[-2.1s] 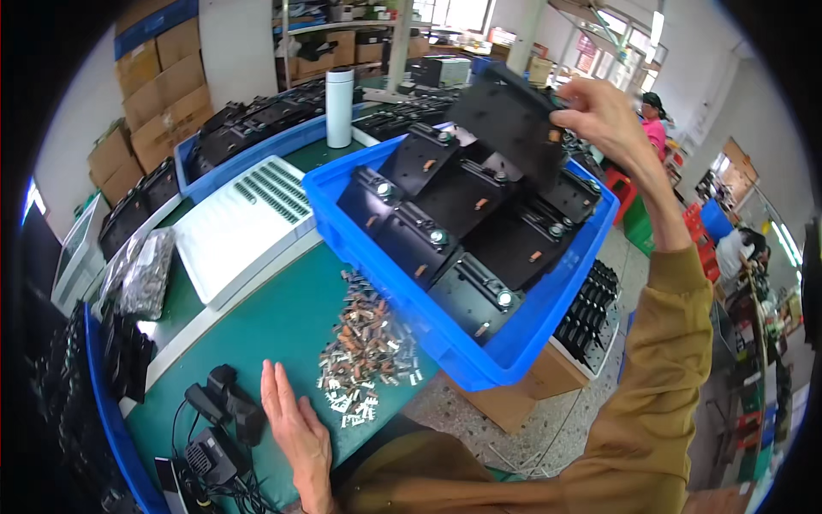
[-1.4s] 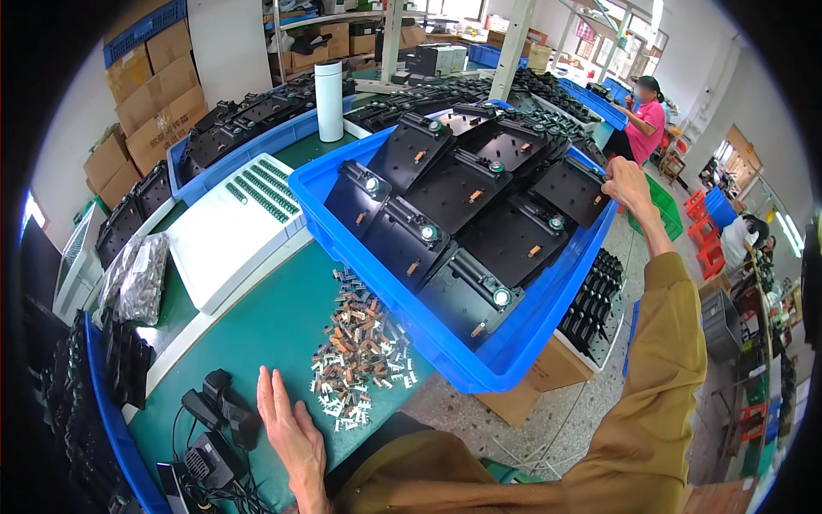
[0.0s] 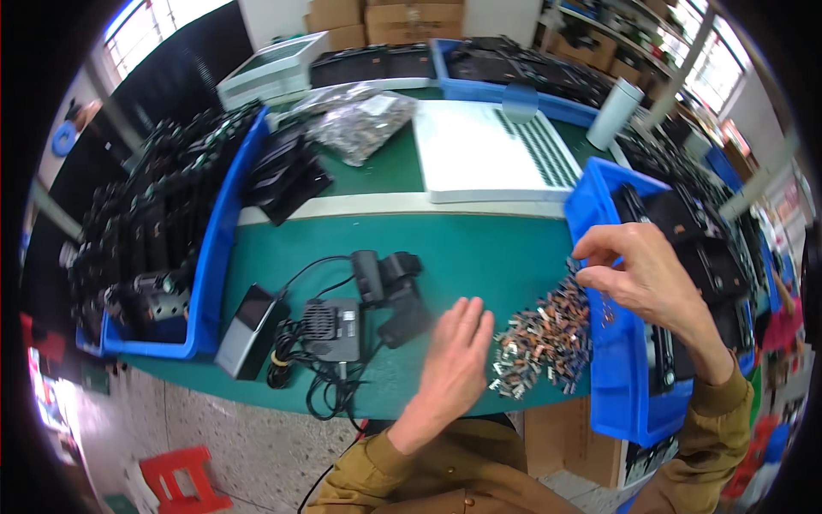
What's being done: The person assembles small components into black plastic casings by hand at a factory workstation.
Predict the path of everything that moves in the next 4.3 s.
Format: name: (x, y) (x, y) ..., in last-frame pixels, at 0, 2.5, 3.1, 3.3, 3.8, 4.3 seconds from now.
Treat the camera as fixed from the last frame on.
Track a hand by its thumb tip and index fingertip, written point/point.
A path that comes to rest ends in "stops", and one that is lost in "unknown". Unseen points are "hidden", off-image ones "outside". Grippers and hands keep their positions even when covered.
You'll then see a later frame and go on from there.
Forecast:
black plastic casing: (280, 152) (294, 140) (480, 231) (487, 248) (481, 262) (474, 264)
left hand: (472, 352)/(486, 315) (502, 348)/(502, 313) (478, 354)/(486, 318) (480, 351)/(485, 317) (477, 348)/(476, 309) (488, 348)/(471, 303)
right hand: (588, 277)/(585, 259) (329, 138)/(331, 139) (540, 205)/(537, 201) (544, 238)/(544, 234) (531, 273)/(533, 263) (525, 280)/(532, 274)

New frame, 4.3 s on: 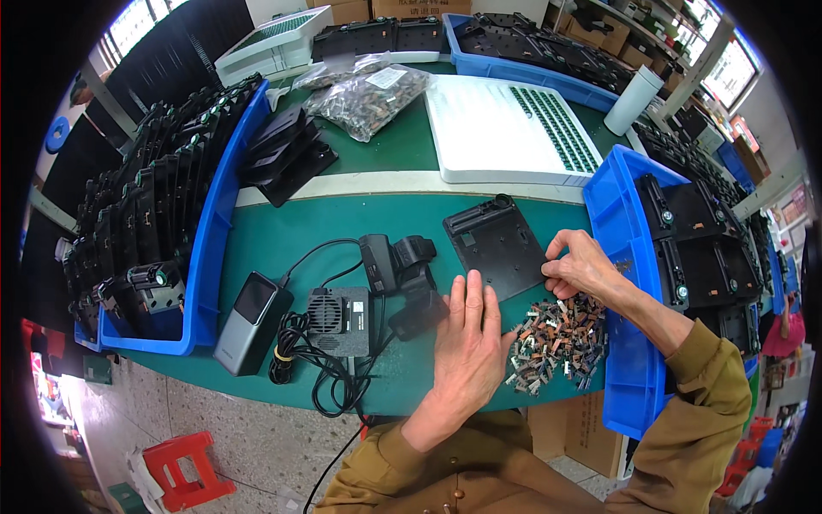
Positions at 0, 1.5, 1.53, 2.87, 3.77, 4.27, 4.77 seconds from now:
small round green circuit board: hidden hidden hidden hidden (518, 135) (510, 189) (521, 206)
left hand: (506, 337)/(491, 290) (508, 332)/(491, 292) (508, 334)/(490, 293) (493, 354)/(483, 307) (506, 335)/(494, 296) (495, 330)/(486, 296) (494, 331)/(487, 297)
right hand: (546, 268)/(553, 262) (537, 212)/(546, 209) (538, 184)/(540, 182) (524, 123)/(527, 115) (521, 135)/(515, 131) (514, 189)/(510, 186) (524, 206)/(524, 203)

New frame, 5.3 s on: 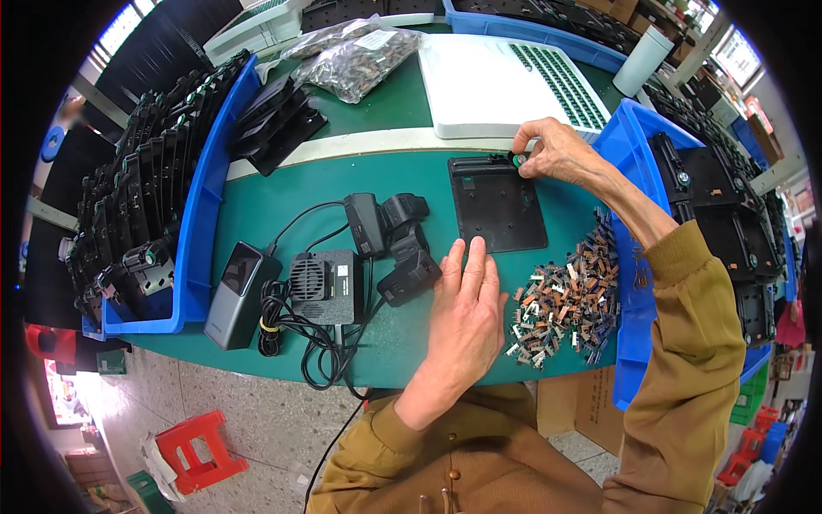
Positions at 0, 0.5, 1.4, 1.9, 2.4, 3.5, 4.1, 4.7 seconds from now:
right hand: (523, 165)/(519, 154) (519, 163)/(526, 150) (527, 162)/(518, 151) (527, 164)/(524, 150) (523, 157)/(519, 147) (552, 133)/(548, 130) (603, 196)/(602, 194) (576, 210)/(576, 201)

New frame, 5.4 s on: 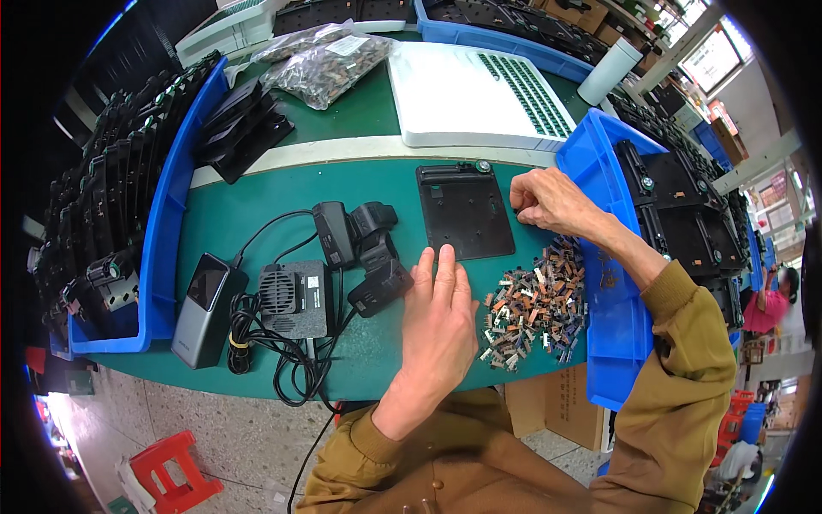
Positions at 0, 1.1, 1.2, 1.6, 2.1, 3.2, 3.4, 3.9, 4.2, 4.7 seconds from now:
black plastic casing: (465, 212) (465, 212) (465, 212) (465, 212) (465, 211) (629, 218) (736, 282) (728, 310) (721, 302) (714, 302)
small orange slide switch: (518, 212) (501, 205) (500, 205) (499, 204) (498, 202) (648, 230) (737, 306) (729, 334) (724, 324) (717, 321)
right hand: (529, 218)/(526, 207) (513, 208)/(508, 202) (511, 206)/(506, 200) (510, 203)/(500, 198) (504, 176)/(494, 155) (657, 203)/(662, 180) (748, 290)/(755, 271) (746, 330)/(750, 323) (741, 319)/(745, 315) (736, 316)/(740, 312)

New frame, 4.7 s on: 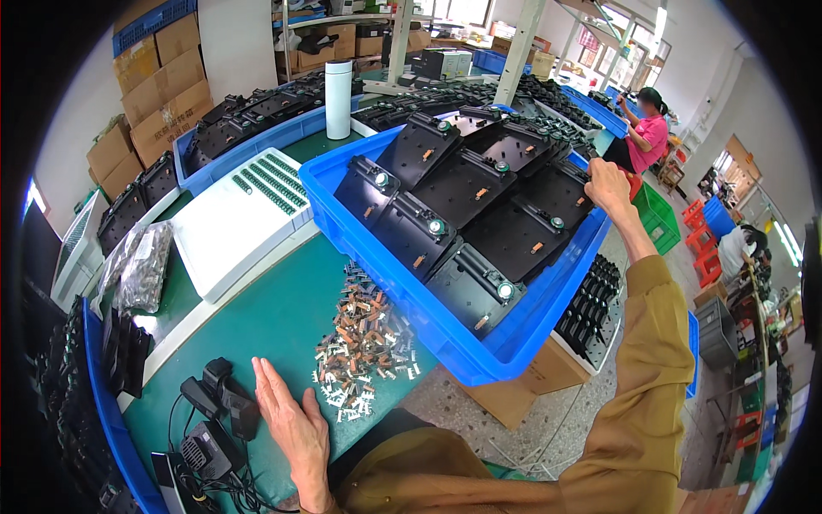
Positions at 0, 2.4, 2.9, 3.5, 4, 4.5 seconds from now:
black plastic casing: hidden (98, 343) (211, 305) (267, 325) stops
left hand: (306, 396)/(262, 362) (349, 366)/(324, 349) (329, 387)/(303, 362) (340, 378)/(299, 356) (348, 382)/(307, 362) (357, 391)/(311, 366)
right hand: (593, 183)/(595, 175) (120, 307)/(116, 301) (222, 223)/(224, 225) (277, 272)/(280, 273) (269, 182)/(265, 182) (267, 178)/(263, 180)

